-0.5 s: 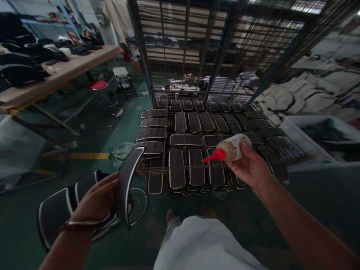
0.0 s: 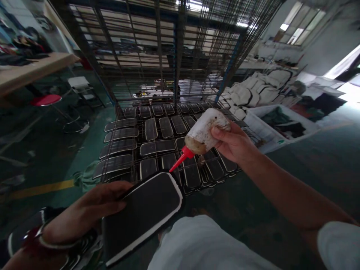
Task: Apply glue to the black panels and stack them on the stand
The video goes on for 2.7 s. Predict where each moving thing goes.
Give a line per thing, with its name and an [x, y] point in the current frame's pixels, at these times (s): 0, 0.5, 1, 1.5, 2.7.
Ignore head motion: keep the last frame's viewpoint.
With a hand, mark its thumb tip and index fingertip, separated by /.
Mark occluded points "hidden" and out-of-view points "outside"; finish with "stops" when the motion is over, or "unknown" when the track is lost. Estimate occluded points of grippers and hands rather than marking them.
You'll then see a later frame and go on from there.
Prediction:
glue bottle with red nozzle: [205, 133] [209, 138] [208, 139] [213, 147] [203, 156]
black panel with white border: [142, 215] [145, 217] [143, 215] [140, 210] [143, 199]
left hand: [110, 185]/[117, 174] [135, 204]/[142, 190] [133, 202]/[139, 185] [127, 197]/[132, 178] [140, 191]/[136, 178]
right hand: [211, 131]/[207, 120] [214, 137]/[210, 123] [213, 138]/[211, 124] [218, 146]/[214, 130] [209, 153]/[211, 142]

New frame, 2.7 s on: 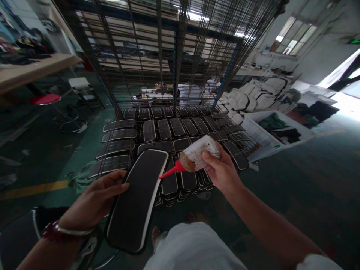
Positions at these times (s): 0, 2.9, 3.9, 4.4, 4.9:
glue bottle with red nozzle: [197, 155] [158, 178] [192, 176] [200, 148] [198, 152]
black panel with white border: [137, 199] [143, 163] [143, 192] [141, 217] [136, 211]
left hand: [134, 189]/[132, 176] [147, 170]/[146, 169] [138, 194]/[145, 167] [121, 198]/[137, 177] [115, 178]/[127, 167]
right hand: [202, 153]/[205, 143] [169, 170]/[164, 168] [198, 165]/[191, 164] [208, 149]/[203, 127] [205, 154]/[198, 131]

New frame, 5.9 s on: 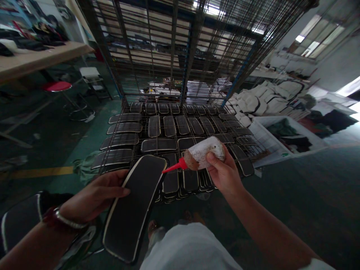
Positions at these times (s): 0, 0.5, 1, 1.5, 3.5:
glue bottle with red nozzle: [202, 154] [193, 166] [189, 181] [189, 188] [272, 193]
black panel with white border: [135, 205] [135, 205] [134, 200] [128, 192] [170, 156]
left hand: [133, 194]/[143, 175] [135, 190]/[141, 174] [134, 184]/[140, 170] [121, 179]/[129, 168] [165, 151]/[170, 142]
right hand: [208, 153]/[211, 143] [199, 166]/[203, 151] [195, 187]/[196, 158] [197, 194]/[196, 162] [275, 191]/[273, 187]

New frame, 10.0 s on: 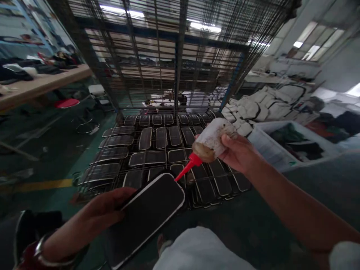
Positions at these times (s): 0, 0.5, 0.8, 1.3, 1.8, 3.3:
glue bottle with red nozzle: [212, 141] [223, 139] [226, 139] [222, 143] [226, 147] [217, 161]
black panel with white border: [144, 218] [158, 202] [159, 210] [157, 209] [155, 208] [162, 193]
left hand: [127, 215]/[139, 198] [143, 194]/[150, 181] [142, 197]/[152, 183] unknown
right hand: [220, 136]/[214, 133] [235, 134]/[226, 133] [233, 137]/[227, 129] [228, 141]/[224, 129] [233, 147]/[226, 133] [224, 160]/[223, 150]

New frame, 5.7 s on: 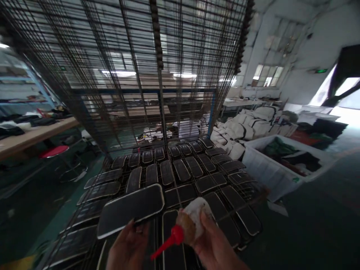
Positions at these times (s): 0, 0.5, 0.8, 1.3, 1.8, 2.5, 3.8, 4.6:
glue bottle with red nozzle: [191, 221] [182, 235] [205, 232] [203, 238] [230, 190] [228, 195] [214, 239] [200, 250]
black panel with white border: [132, 210] [149, 223] [158, 230] [166, 243] outside outside outside [153, 241]
right hand: [202, 217]/[192, 212] [197, 223]/[183, 219] [212, 218]/[198, 222] [210, 225]/[199, 226] [237, 191]/[231, 173] [234, 195]/[232, 180] [222, 245]/[218, 209] [208, 239]/[204, 227]

